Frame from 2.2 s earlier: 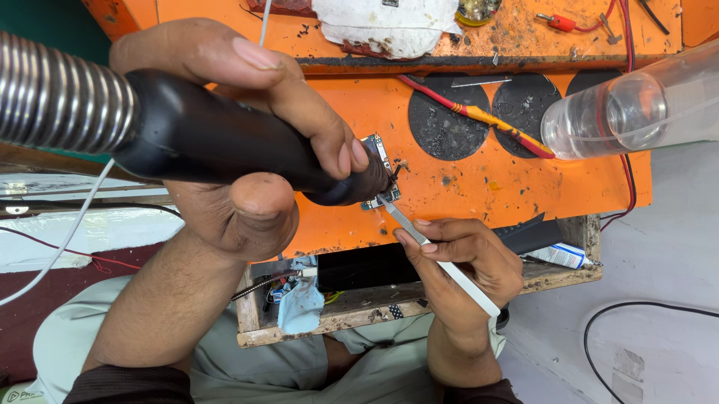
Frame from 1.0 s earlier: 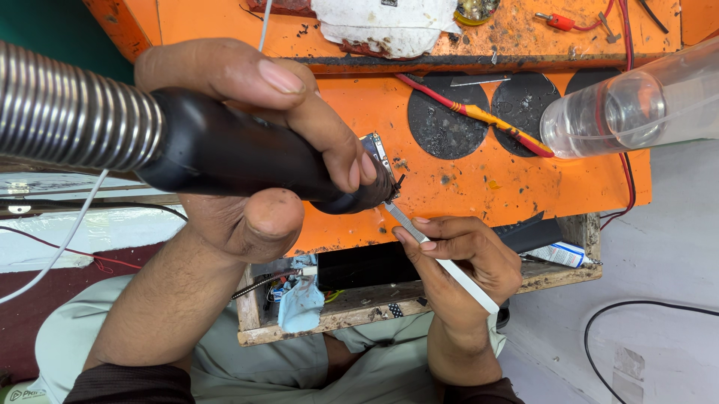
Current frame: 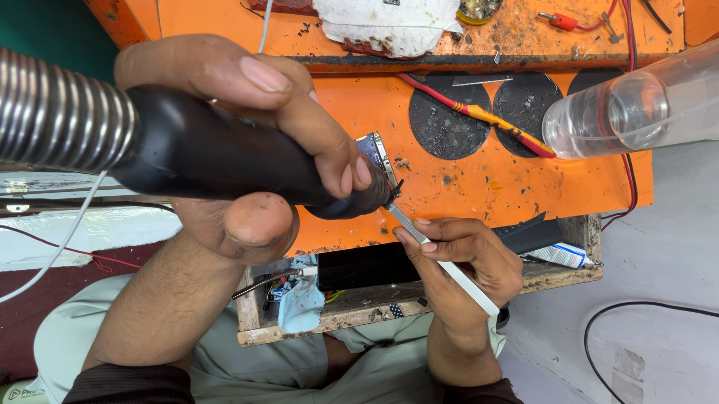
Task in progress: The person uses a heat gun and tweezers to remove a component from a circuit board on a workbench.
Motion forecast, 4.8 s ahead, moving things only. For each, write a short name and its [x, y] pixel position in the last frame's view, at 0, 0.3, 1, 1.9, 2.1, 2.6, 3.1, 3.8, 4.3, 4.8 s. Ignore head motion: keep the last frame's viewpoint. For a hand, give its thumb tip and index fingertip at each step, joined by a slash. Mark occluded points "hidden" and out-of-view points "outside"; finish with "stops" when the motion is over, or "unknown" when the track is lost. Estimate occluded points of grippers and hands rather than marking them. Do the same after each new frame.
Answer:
black heat gun: [230, 154] [216, 145] [203, 141] [218, 141] [220, 145] [220, 148] [218, 145] [219, 144] [208, 137] [201, 128]
left hand: [269, 232]/[260, 75] [267, 216]/[233, 63] [260, 201]/[212, 40] [267, 197]/[232, 49] [276, 209]/[246, 56] [257, 209]/[242, 45] [250, 216]/[247, 57] [259, 208]/[250, 63] [236, 216]/[221, 47] [237, 199]/[224, 46]

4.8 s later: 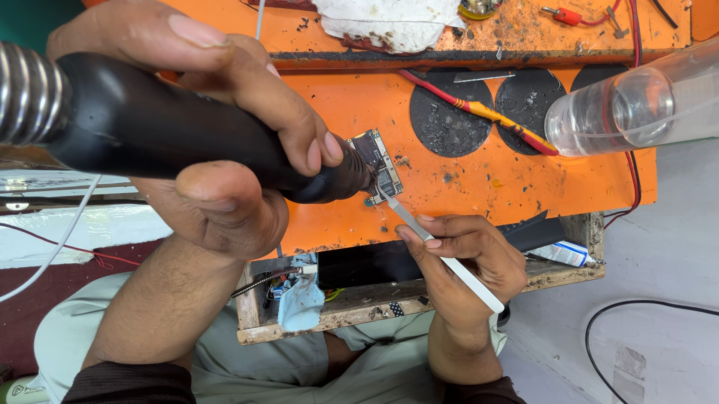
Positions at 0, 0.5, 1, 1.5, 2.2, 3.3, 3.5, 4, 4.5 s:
black heat gun: [185, 129] [185, 124] [197, 123] [196, 122] [195, 123] [216, 140] [217, 143] [227, 153] [221, 152]
left hand: [224, 203]/[210, 43] [241, 202]/[213, 52] [241, 195]/[219, 42] [257, 175]/[208, 35] [257, 178]/[224, 46] [260, 213]/[221, 52] [267, 205]/[232, 57] [272, 224]/[252, 65] [248, 236]/[253, 62]

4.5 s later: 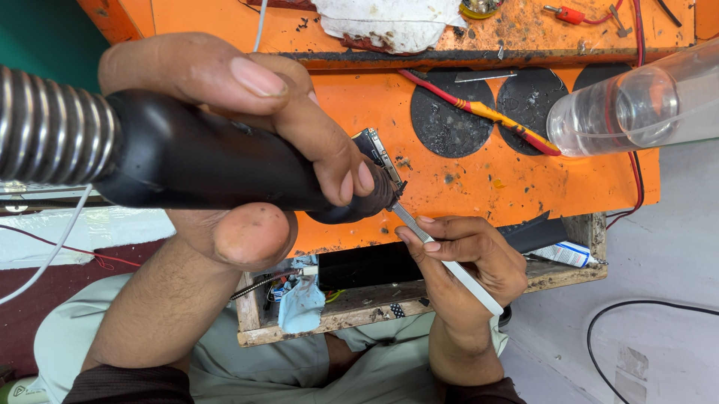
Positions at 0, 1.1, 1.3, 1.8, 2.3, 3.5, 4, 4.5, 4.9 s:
black heat gun: [227, 160] [189, 151] [170, 145] [187, 144] [190, 137] [202, 129] [200, 128] [199, 127] [189, 128]
left hand: [256, 247]/[259, 68] [216, 236]/[202, 69] [199, 245]/[214, 58] [227, 233]/[187, 43] [246, 217]/[192, 52] [252, 191]/[214, 53] [248, 208]/[195, 44] [245, 201]/[203, 42] [230, 211]/[191, 41]

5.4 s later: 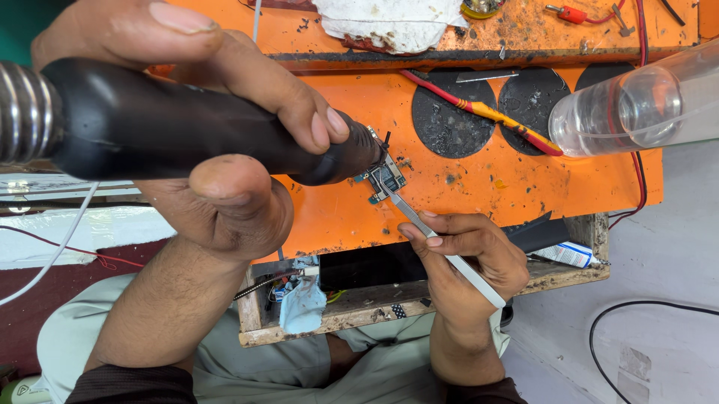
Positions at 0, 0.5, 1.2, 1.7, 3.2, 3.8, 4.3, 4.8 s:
black heat gun: [193, 126] [199, 126] [204, 137] [214, 139] [232, 147] [238, 148] [221, 153] [225, 154]
left hand: [244, 197]/[174, 41] [249, 196]/[192, 45] [256, 203]/[195, 46] [258, 209]/[206, 51] [283, 208]/[238, 59] [288, 207]/[237, 55] [275, 220]/[230, 62] [271, 222]/[240, 67]

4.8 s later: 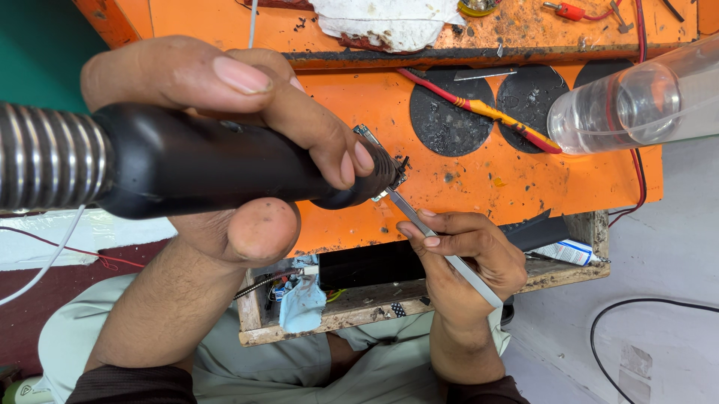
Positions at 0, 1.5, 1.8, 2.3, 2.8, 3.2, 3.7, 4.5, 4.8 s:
black heat gun: [227, 163] [197, 159] [184, 156] [176, 150] [201, 148] [206, 154] [210, 155] [219, 147] [226, 149]
metal tweezers: [440, 246] [442, 246] [442, 244] [461, 247] [478, 252] [464, 250] [454, 255] stops
left hand: [275, 232]/[240, 71] [266, 222]/[208, 62] [227, 229]/[195, 68] [216, 240]/[213, 68] [257, 221]/[217, 57] [256, 231]/[225, 64] [252, 237]/[226, 65] [268, 228]/[222, 56] [282, 222]/[229, 58]
right hand: [407, 228]/[430, 242] [409, 228]/[431, 241] [409, 227]/[431, 240] [428, 229]/[454, 240] [446, 238]/[477, 247] [435, 232]/[463, 240] [423, 233]/[447, 253] stops

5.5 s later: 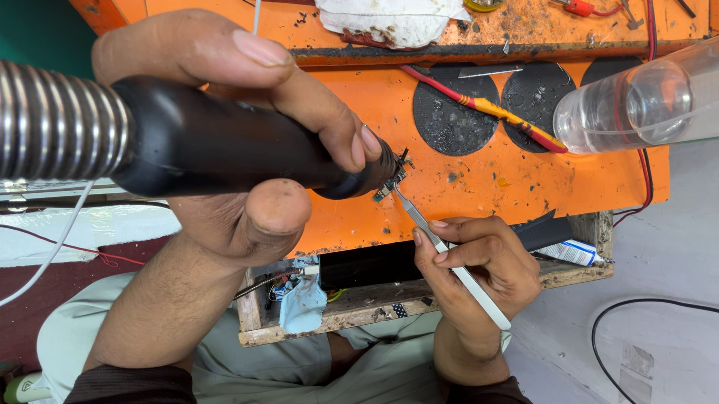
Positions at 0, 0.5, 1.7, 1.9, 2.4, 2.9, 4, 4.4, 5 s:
black heat gun: [238, 143] [240, 143] [241, 145] [243, 144] [217, 136] [213, 132] [211, 130] [220, 130] [260, 155]
small circuit board: [388, 172] [388, 172] [393, 167] [393, 167] [397, 163] stops
left hand: [296, 214]/[243, 52] [300, 219]/[241, 52] [292, 214]/[238, 50] [297, 219]/[243, 49] [278, 214]/[216, 48] [285, 214]/[214, 54] [276, 186]/[208, 45] [286, 184]/[222, 45] [318, 233]/[264, 66]

